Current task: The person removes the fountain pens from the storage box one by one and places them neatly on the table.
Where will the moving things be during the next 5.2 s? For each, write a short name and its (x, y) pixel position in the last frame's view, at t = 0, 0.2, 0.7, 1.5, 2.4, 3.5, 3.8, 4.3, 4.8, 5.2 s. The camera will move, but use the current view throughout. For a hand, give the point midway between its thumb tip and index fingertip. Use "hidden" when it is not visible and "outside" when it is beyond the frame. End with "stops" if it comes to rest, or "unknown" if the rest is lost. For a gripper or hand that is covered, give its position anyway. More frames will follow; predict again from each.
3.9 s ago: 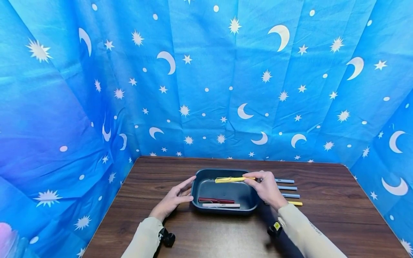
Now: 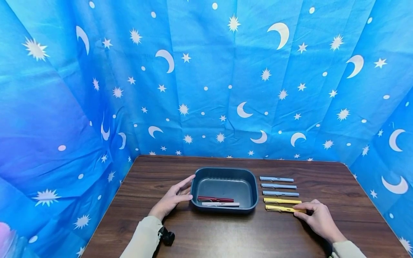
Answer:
right hand: (282, 208) (282, 208) (282, 208) (282, 208) (282, 205) (261, 177) (248, 173) (227, 177) (214, 185) (212, 191)

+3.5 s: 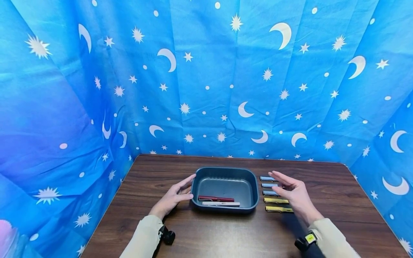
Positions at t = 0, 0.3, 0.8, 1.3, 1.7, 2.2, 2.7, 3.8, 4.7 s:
dark red fountain pen: (216, 199) (216, 199) (216, 199) (216, 199) (216, 199) (216, 199) (216, 198) (218, 192) (224, 183)
right hand: (262, 177) (249, 173) (228, 176) (215, 184) (213, 190) (213, 193) (214, 193) (215, 187) (221, 181)

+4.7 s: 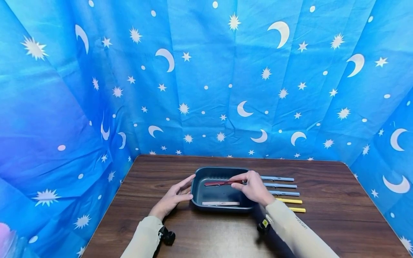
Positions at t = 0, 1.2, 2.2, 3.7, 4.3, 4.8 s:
dark red fountain pen: (224, 183) (245, 183) (274, 191) (280, 201) (285, 212) (285, 218)
right hand: (221, 181) (243, 181) (270, 190) (276, 200) (282, 210) (282, 214)

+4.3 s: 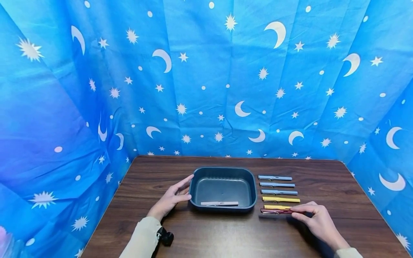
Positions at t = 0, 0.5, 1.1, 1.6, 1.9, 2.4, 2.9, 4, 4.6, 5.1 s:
dark red fountain pen: (283, 211) (283, 217) (284, 217) (285, 217) (285, 216) (285, 215) (285, 215) (290, 217) stops
right hand: (280, 209) (280, 213) (282, 214) (283, 214) (282, 214) (282, 214) (282, 213) (257, 179) (229, 175) (219, 181)

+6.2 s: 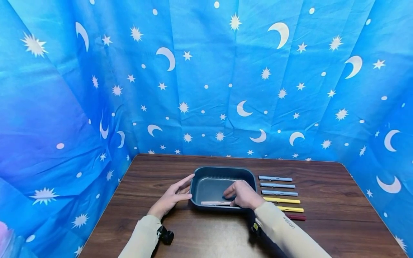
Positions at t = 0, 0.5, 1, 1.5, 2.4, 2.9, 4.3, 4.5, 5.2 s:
pale pink fountain pen: (219, 203) (219, 202) (220, 199) (220, 194) (228, 183) (232, 181) (260, 192) (265, 195) (285, 209)
right hand: (217, 198) (217, 196) (217, 193) (218, 187) (225, 180) (230, 179) (258, 190) (262, 191) (282, 208)

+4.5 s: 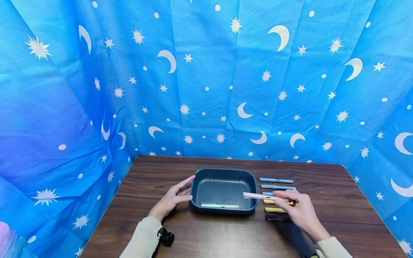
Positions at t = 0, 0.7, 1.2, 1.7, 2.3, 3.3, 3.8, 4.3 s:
pale pink fountain pen: (266, 198) (285, 212) (290, 223) (292, 227) stops
right hand: (263, 194) (283, 211) (289, 221) (290, 223) (288, 227) stops

